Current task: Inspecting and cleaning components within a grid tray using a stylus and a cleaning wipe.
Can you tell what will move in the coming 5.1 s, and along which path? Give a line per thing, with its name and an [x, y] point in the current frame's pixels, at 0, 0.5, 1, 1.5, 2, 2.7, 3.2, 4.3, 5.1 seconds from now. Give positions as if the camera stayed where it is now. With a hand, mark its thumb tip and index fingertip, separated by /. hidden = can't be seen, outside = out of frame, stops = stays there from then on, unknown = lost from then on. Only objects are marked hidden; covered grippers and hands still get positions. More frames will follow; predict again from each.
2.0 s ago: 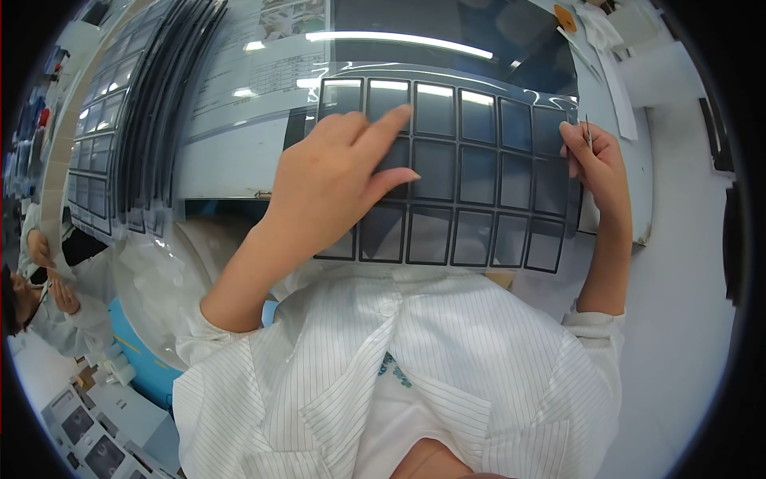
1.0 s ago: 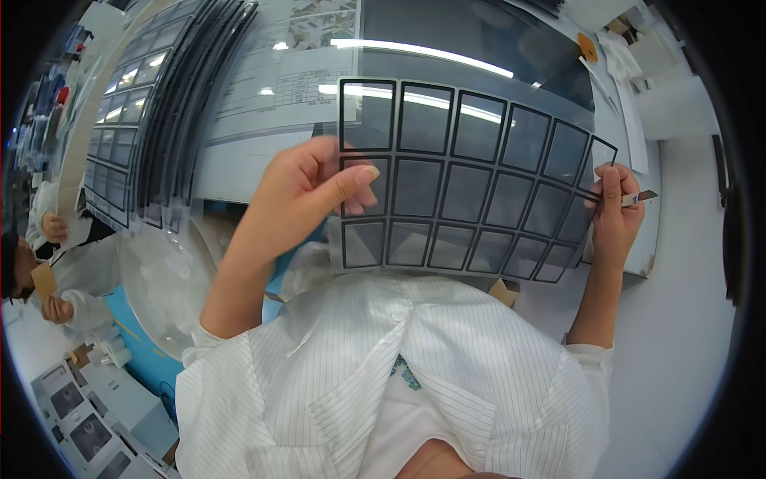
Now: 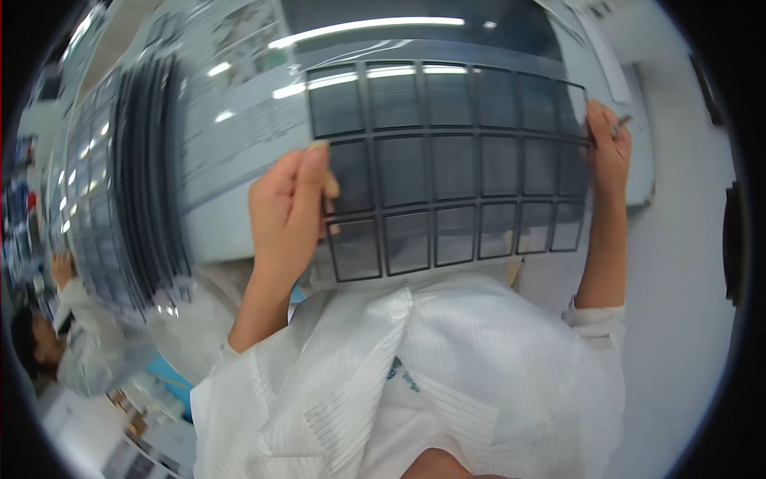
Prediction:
clear film sheet with black grid frames: [452, 168] [471, 168] [470, 200] [485, 216] [478, 217] [476, 219] [474, 216] [487, 206] [476, 164]
small metal blade tool: [621, 123] [612, 135] [619, 130] [634, 139] [645, 157] [643, 159] [637, 160] [623, 152] [620, 122]
left hand: [319, 150]/[330, 192] [297, 138]/[313, 178] [308, 206]/[341, 243] [352, 230]/[381, 267] [348, 223]/[377, 267] [345, 223]/[373, 268] [334, 224]/[361, 269] [317, 223]/[344, 267] [301, 224]/[335, 249]
right hand: [594, 107]/[581, 103] [592, 116]/[578, 139] [590, 111]/[582, 126] [606, 122]/[597, 133] [613, 135]/[608, 148] [609, 133]/[613, 162] [603, 134]/[602, 157] [595, 132]/[593, 165] [588, 104]/[572, 126]

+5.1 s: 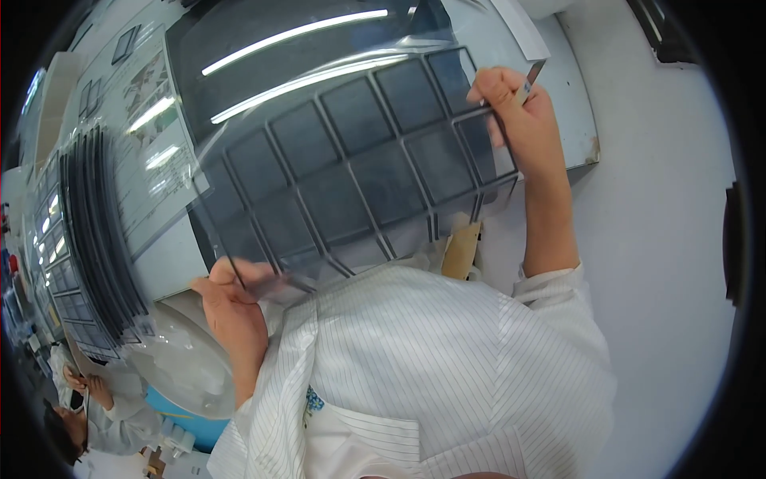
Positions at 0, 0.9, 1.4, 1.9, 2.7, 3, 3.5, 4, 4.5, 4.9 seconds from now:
clear film sheet with black grid frames: [353, 174] [333, 172] [335, 181] [343, 183] [338, 190] [342, 191] [350, 189] [357, 184] [359, 176] [334, 162]
small metal blade tool: [529, 81] [497, 58] [501, 68] [514, 69] [528, 73] [540, 77] [550, 77] [555, 78] [556, 70] [535, 47]
left hand: [213, 264]/[251, 278] [197, 245]/[224, 261] [196, 251]/[222, 267] [207, 246]/[235, 267] [217, 246]/[245, 267] [224, 245]/[252, 269] [237, 245]/[264, 267] [247, 244]/[274, 266] [260, 242]/[275, 264] [219, 216]/[246, 267]
right hand: [483, 71]/[473, 100] [455, 55]/[460, 92] [461, 64]/[464, 100] [472, 66]/[472, 100] [483, 68]/[484, 104] [496, 71]/[492, 102] [506, 73]/[510, 102] [510, 70]/[509, 97] [513, 66]/[509, 87] [494, 44]/[492, 67]

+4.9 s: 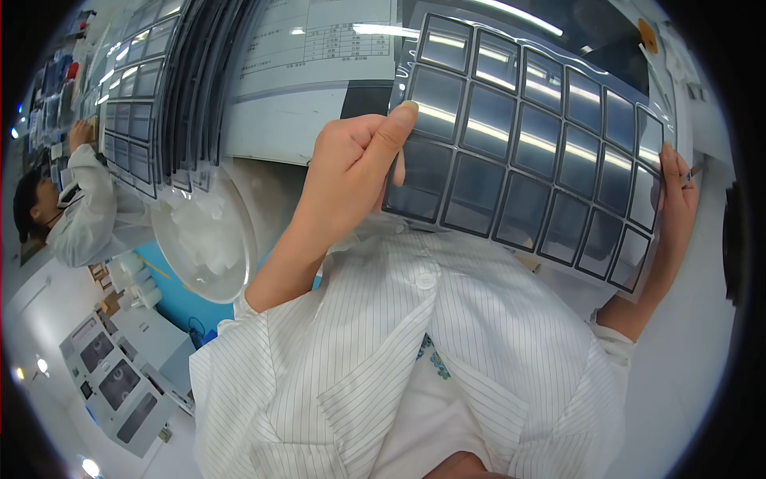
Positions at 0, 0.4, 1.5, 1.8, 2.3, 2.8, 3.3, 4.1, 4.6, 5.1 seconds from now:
clear film sheet with black grid frames: [527, 141] [523, 133] [568, 155] [579, 162] [581, 161] [586, 164] [585, 163] [580, 159] [575, 161] [568, 161]
small metal blade tool: [692, 174] [688, 166] [682, 159] [677, 166] [668, 167] [666, 164] [666, 164] [669, 166] stops
left hand: [410, 110]/[391, 175] [412, 101]/[381, 167] [382, 99]/[373, 161] [370, 97]/[359, 156] [359, 95]/[346, 156] [353, 90]/[343, 153] [349, 88]/[339, 156] [351, 98]/[343, 160] [347, 98]/[338, 160] [365, 112]/[356, 170]
right hand: [668, 146]/[657, 160] [665, 142]/[654, 139] [657, 141]/[645, 150] [657, 134]/[649, 164] [655, 134]/[645, 166] [653, 134]/[638, 159] [652, 134]/[638, 159] [654, 135]/[641, 163] [652, 140]/[646, 179] [652, 142]/[645, 177]

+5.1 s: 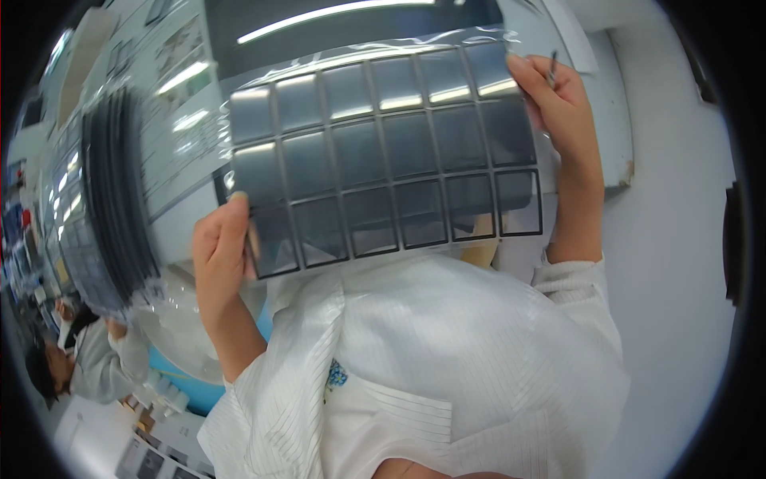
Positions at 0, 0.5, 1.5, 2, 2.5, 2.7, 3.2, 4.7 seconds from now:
clear film sheet with black grid frames: [383, 150] [322, 199] [382, 151] [540, 103] [457, 55] stops
clear film sheet with black grid frames: [67, 210] [67, 210] [67, 210] [67, 210] [67, 210] [67, 210] [47, 266] [372, 169]
small metal blade tool: [553, 69] [508, 109] [564, 78] [549, 55] [526, 25] [514, 12] [263, 24] [570, 73]
left hand: [226, 197]/[243, 243] [229, 230]/[250, 260] [299, 203]/[299, 218] [467, 135]/[446, 153] [101, 139]/[105, 142] [87, 101]/[78, 116] [82, 91]/[80, 96] [257, 208]/[276, 229]
right hand: [513, 57]/[527, 98] [471, 103]/[493, 127] [533, 60]/[524, 78] [620, 72]/[612, 83] [605, 50]/[607, 55] [482, 9]/[491, 11] [247, 59]/[257, 44] [527, 58]/[533, 91]

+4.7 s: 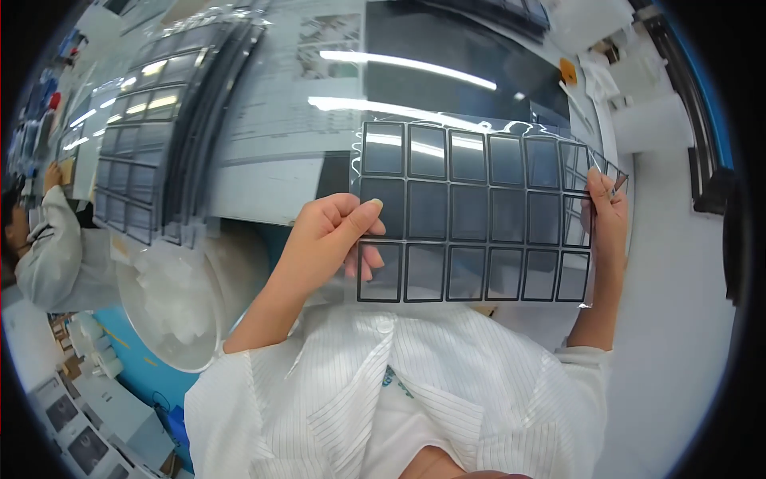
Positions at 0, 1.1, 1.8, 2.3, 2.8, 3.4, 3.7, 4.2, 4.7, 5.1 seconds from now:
clear film sheet with black grid frames: [473, 213] [471, 231] [471, 226] [466, 226] stops
small metal blade tool: [618, 186] [618, 206] [615, 208] [610, 212] [600, 211] [609, 218] [608, 218] [608, 215] [608, 211] [569, 166]
left hand: [376, 204]/[377, 231] [384, 228]/[383, 252] [377, 218]/[374, 247] [358, 215]/[358, 244] [355, 215]/[355, 241] [450, 119]/[441, 113] [459, 125]/[457, 132] [465, 122]/[457, 132] [467, 127]/[452, 135] [451, 141]/[448, 137]
right hand: [594, 169]/[590, 192] [594, 188]/[590, 210] [592, 190]/[587, 206] [590, 189]/[579, 217] [577, 192]/[563, 205] [582, 193]/[566, 195] [582, 194]/[566, 196] [583, 193]/[567, 196] [581, 196]/[565, 201] [573, 190]/[562, 195]

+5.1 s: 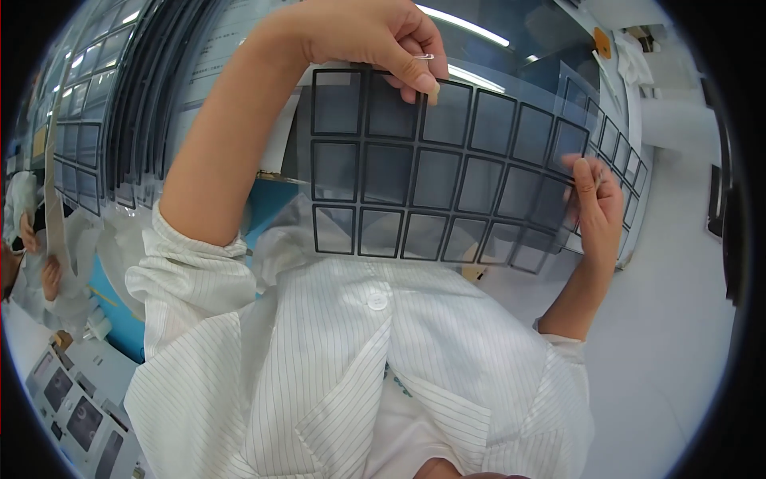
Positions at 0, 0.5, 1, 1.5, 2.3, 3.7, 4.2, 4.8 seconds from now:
clear film sheet with black grid frames: [449, 182] [431, 177] [433, 177] [438, 178] [434, 162] [427, 192] [426, 200] [427, 187]
small metal blade tool: [582, 135] [499, 44] [483, 43] [491, 39] [522, 29] [619, 178] [617, 180] [612, 158]
left hand: [440, 81]/[438, 77] [422, 80]/[429, 71] [417, 81]/[419, 76] [433, 62]/[421, 78] outside/[398, 31] [304, 140]/[300, 184] [307, 155]/[302, 198] [285, 141]/[283, 185]
right hand: [581, 163]/[566, 165] [462, 82]/[459, 55] [455, 101]/[470, 83] [468, 95]/[472, 82] [485, 88]/[489, 71] [589, 158]/[582, 179] [591, 156]/[580, 185] [587, 139]/[576, 175]

